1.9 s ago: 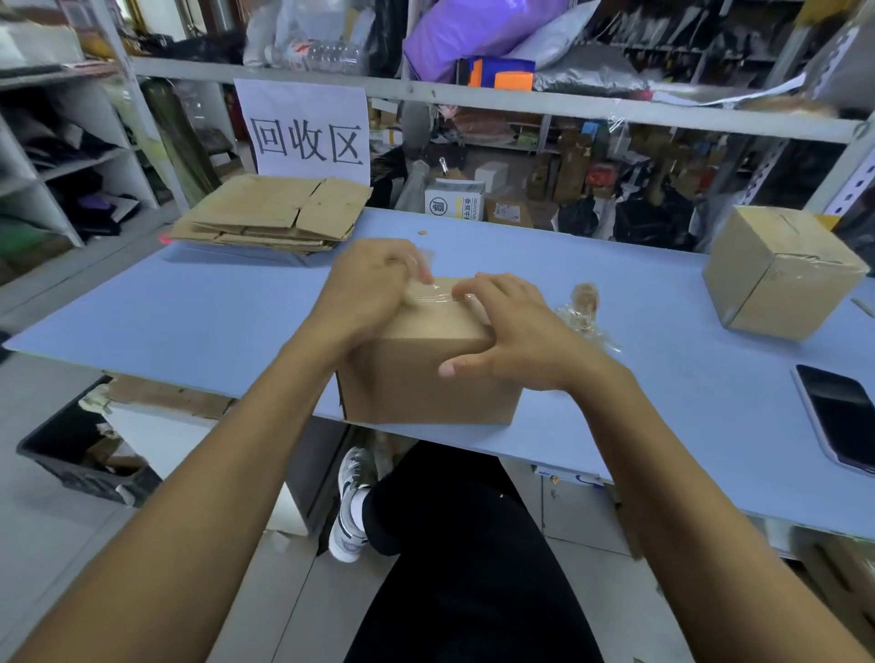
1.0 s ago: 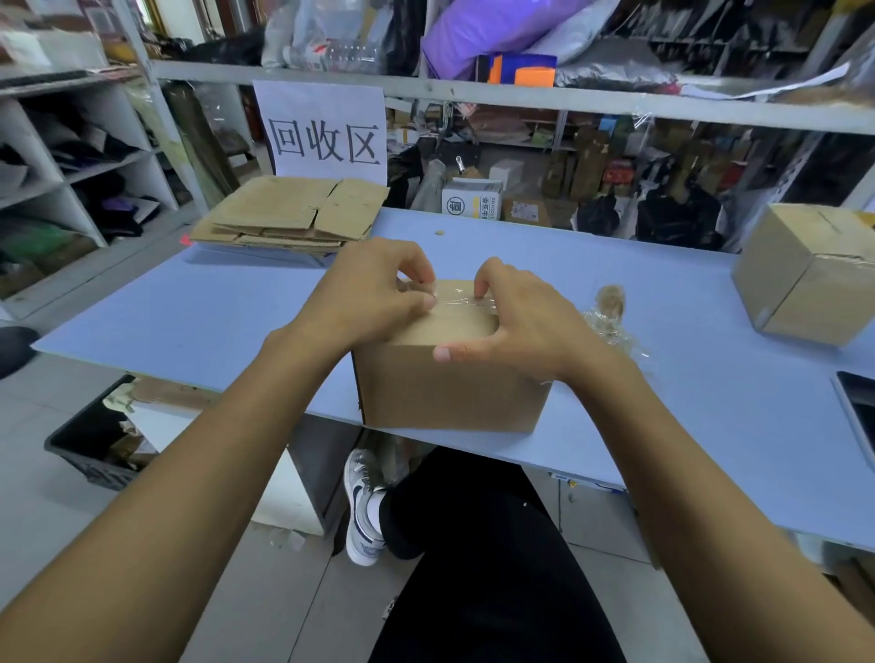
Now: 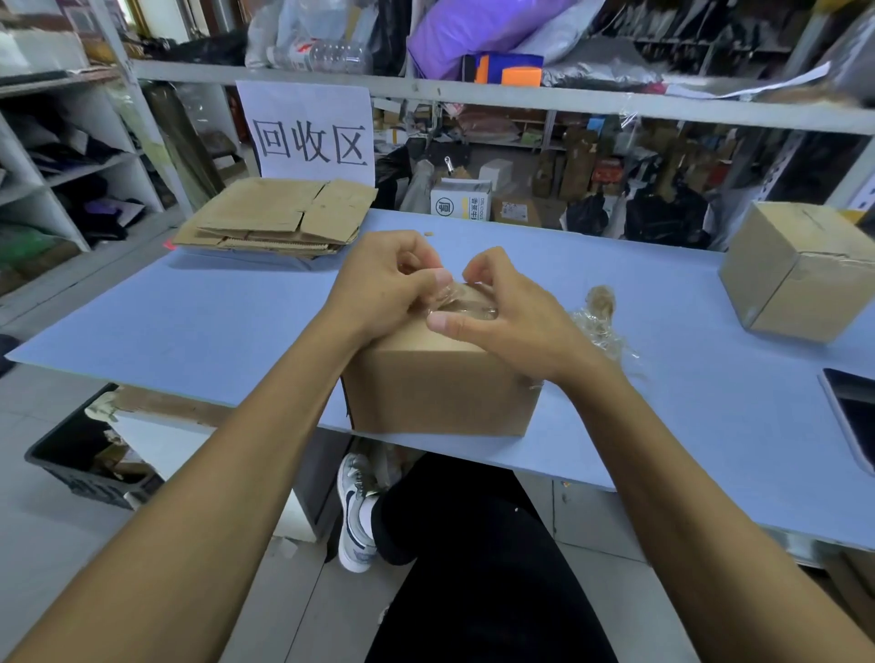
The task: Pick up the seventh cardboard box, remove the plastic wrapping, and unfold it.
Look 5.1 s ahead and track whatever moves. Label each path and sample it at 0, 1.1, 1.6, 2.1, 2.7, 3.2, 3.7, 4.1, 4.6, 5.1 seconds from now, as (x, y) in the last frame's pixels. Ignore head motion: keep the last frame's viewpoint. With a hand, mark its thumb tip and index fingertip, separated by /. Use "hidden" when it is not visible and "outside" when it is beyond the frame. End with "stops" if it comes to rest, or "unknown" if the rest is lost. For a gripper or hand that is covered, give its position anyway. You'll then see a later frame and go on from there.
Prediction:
strip of clear packing tape: (457, 297) (442, 283) (443, 283) (455, 287) (452, 285) (485, 290) (487, 288) (532, 286) (527, 307) (539, 308)
left hand: (441, 279)/(436, 278) (430, 273)/(438, 245) (424, 258)/(419, 275) (449, 293)/(446, 281) (435, 295)/(436, 278) (473, 312)/(469, 273) (469, 310)/(467, 281) (476, 305)/(468, 289) (475, 306)/(470, 293) (496, 328)/(484, 289)
right hand: (430, 316)/(465, 284) (445, 268)/(441, 267) (446, 285)/(440, 263) (458, 280)/(457, 252) (466, 291)/(453, 290) (504, 281)/(483, 273) (483, 286)/(493, 279) (533, 282)/(532, 273) (506, 285)/(512, 290) (540, 298)/(522, 277)

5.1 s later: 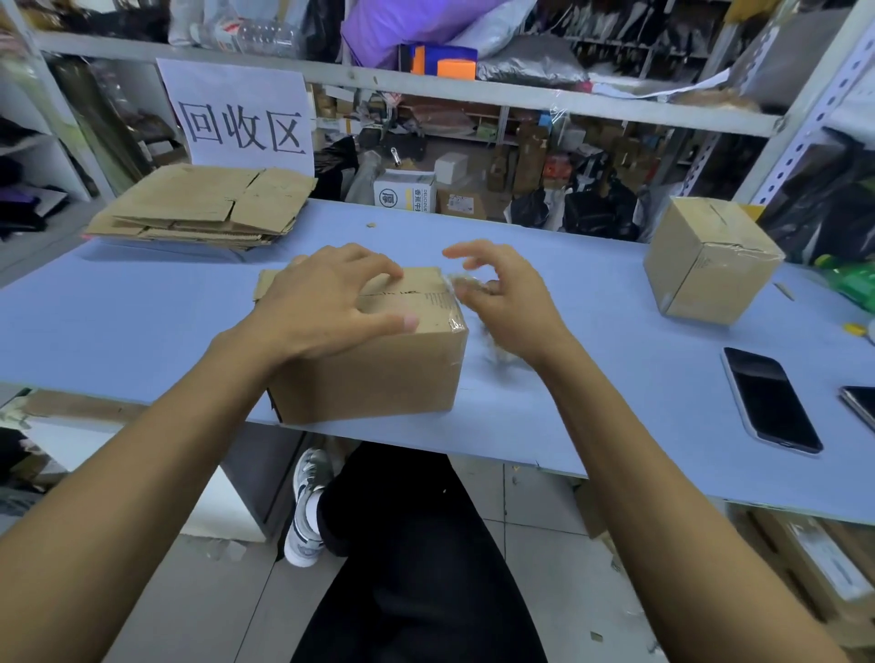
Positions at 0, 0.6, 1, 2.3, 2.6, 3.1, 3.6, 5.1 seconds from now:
small brown cardboard box: (365, 346) (405, 324) (406, 324) (404, 325) (407, 326) stops
strip of clear packing tape: (459, 294) (452, 320) (455, 325) (444, 342) (449, 349) (460, 347) (448, 356) (453, 361)
left hand: (412, 313)/(407, 276) (427, 315)/(446, 289) (424, 299)/(445, 285) (417, 297)/(443, 286) (414, 292)/(445, 285) (417, 300)/(445, 287) (411, 296)/(445, 290) (413, 293)/(442, 283)
right hand: (461, 285)/(443, 264) (445, 344)/(449, 319) (456, 330)/(462, 330) (445, 341)/(441, 348) (454, 352)/(447, 360) (439, 385)/(436, 333) (431, 365)/(440, 355) (447, 361)/(457, 373)

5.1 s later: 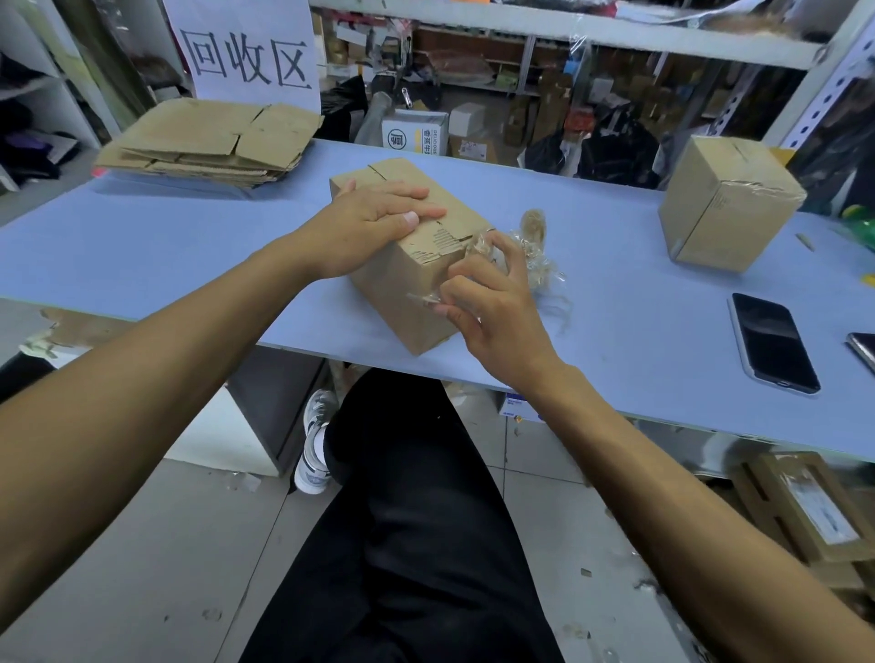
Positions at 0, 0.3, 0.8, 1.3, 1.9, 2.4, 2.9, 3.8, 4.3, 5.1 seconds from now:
small brown cardboard box: (412, 254) (414, 254) (407, 248) (393, 246) (396, 244) (396, 244) (398, 245) (397, 244) (369, 238) (366, 262)
strip of clear packing tape: (451, 287) (471, 287) (486, 249) (465, 255) (479, 260) (474, 234) (482, 246) (501, 248) hidden hidden
left hand: (412, 215)/(443, 209) (439, 245)/(451, 215) (435, 258)/(468, 210) (444, 241)/(445, 227) (456, 253)/(437, 227) (446, 249)/(437, 226) (440, 265)/(436, 230) (442, 257)/(441, 221) (361, 217)/(321, 175) (314, 228)/(309, 219)
right hand: (445, 286)/(455, 299) (485, 295)/(500, 301) (486, 267)/(516, 270) (439, 274)/(464, 240) (459, 259)/(463, 260) (453, 234)/(468, 216) (489, 246)/(486, 228) (484, 259)/(518, 192) (406, 228)/(433, 184) (413, 291)/(444, 203)

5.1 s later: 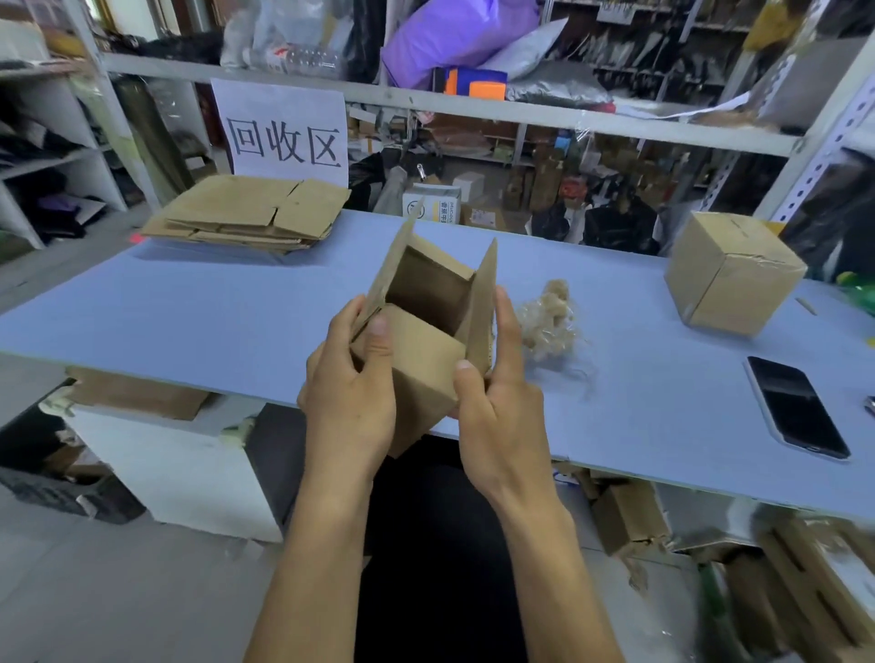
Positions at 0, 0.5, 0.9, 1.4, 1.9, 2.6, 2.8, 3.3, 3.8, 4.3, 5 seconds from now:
small brown cardboard box: (421, 335) (376, 330) (382, 324) (379, 321) (408, 360) (411, 316) (411, 307) (409, 317) (405, 321) (402, 328) (417, 350)
left hand: (378, 306)/(365, 294) (356, 343)/(250, 313) (368, 329)/(306, 313) (304, 320)/(291, 285) (294, 377)/(311, 319) (328, 366)/(294, 313) (329, 362)/(298, 301) (312, 303)/(316, 335) (326, 356)/(314, 361) (291, 359)/(300, 321) (314, 332)/(334, 321)
right hand: (465, 363)/(496, 284) (430, 361)/(402, 371) (446, 330)/(465, 314) (468, 324)/(451, 309) (523, 335)/(489, 332) (542, 316)/(517, 298) (577, 319)/(520, 331) (508, 368)/(513, 345) (490, 368)/(487, 289) (494, 351)/(490, 286) (514, 331)/(509, 318)

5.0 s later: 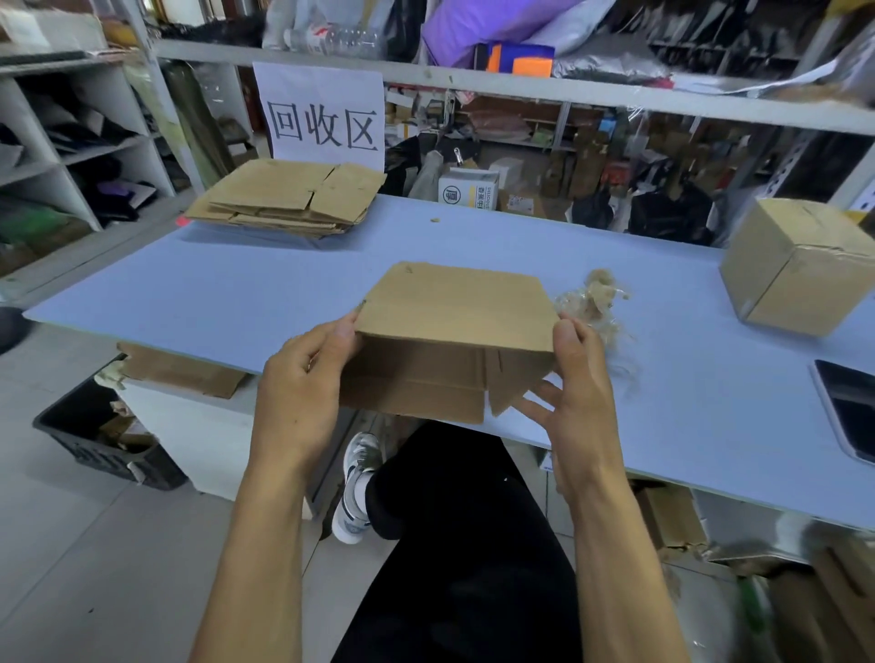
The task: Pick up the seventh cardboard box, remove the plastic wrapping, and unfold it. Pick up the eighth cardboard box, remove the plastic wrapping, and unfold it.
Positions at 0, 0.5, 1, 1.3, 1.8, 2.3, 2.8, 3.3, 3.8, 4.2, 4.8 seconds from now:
small brown cardboard box: (451, 339) (393, 298) (322, 176) (294, 203) (290, 191) (284, 184) stops
small brown cardboard box: (800, 267) (800, 267) (800, 267) (800, 267) (800, 267) (800, 267) (809, 261) (810, 261) (674, 164) (462, 242) (445, 312)
strip of clear packing tape: hidden hidden hidden hidden hidden hidden (830, 251) (841, 253) (708, 145) (477, 227) (449, 322)
left hand: (347, 316)/(368, 306) (339, 316)/(324, 303) (273, 192)/(259, 172) (267, 212)/(256, 212) (302, 225)/(292, 200) (494, 205)/(489, 178) (703, 246)/(715, 229) (800, 277)/(805, 250) (669, 173)/(679, 120) (454, 268)/(442, 214) (476, 333)/(431, 273)
right hand: (557, 322)/(551, 308) (489, 333)/(491, 292) (372, 186)/(383, 181) (338, 242)/(346, 220) (363, 242)/(355, 195) (562, 213)/(581, 171) (817, 265)/(851, 252) (825, 290)/(865, 248) (698, 183)/(729, 134) (495, 250)/(500, 205) (479, 353)/(480, 334)

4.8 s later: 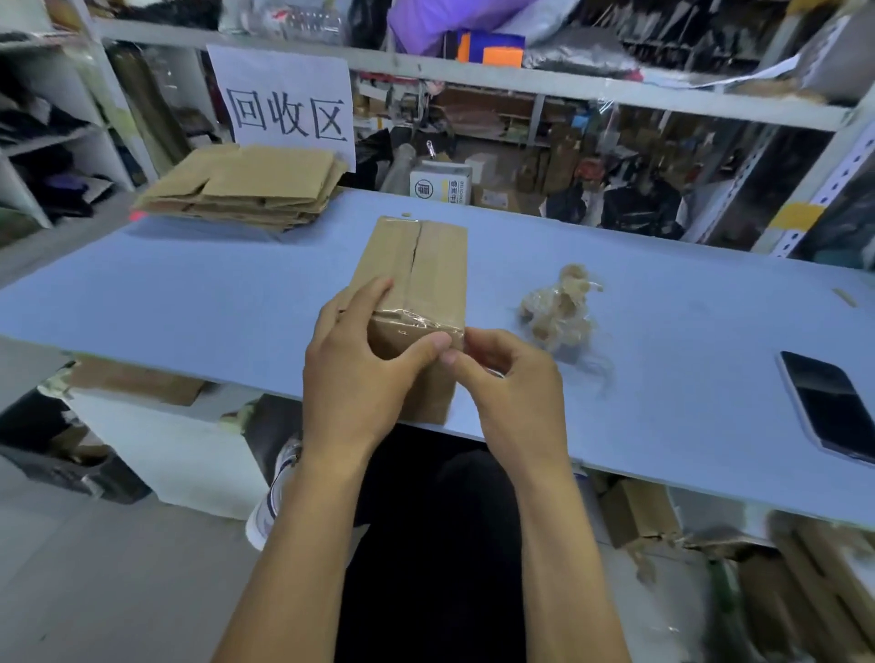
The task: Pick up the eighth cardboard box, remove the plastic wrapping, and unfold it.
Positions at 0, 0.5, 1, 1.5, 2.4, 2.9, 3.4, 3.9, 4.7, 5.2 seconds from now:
small brown cardboard box: (413, 312) (434, 318) (433, 321) (428, 323) (447, 325) (444, 321) (432, 327) (427, 322) (433, 326) (434, 328)
strip of clear packing tape: (414, 323) (445, 327) (440, 332) (453, 345) (470, 343) (436, 317) (428, 318) (442, 339) (451, 348) (440, 350)
left hand: (444, 334)/(395, 270) (454, 336)/(416, 272) (444, 349)/(433, 290) (454, 351)/(461, 332) (479, 337)/(484, 344) (408, 315)/(414, 335) (403, 320)/(401, 342) (458, 357)/(478, 347) (430, 328)/(457, 329) (412, 337)/(440, 339)
right hand: (448, 355)/(448, 335) (491, 357)/(486, 362) (507, 348)/(501, 360) (480, 383)/(481, 367) (506, 359)/(510, 307) (471, 359)/(489, 315) (467, 356)/(469, 322) (467, 354)/(454, 323) (459, 372)/(468, 341) (464, 369)/(474, 348)

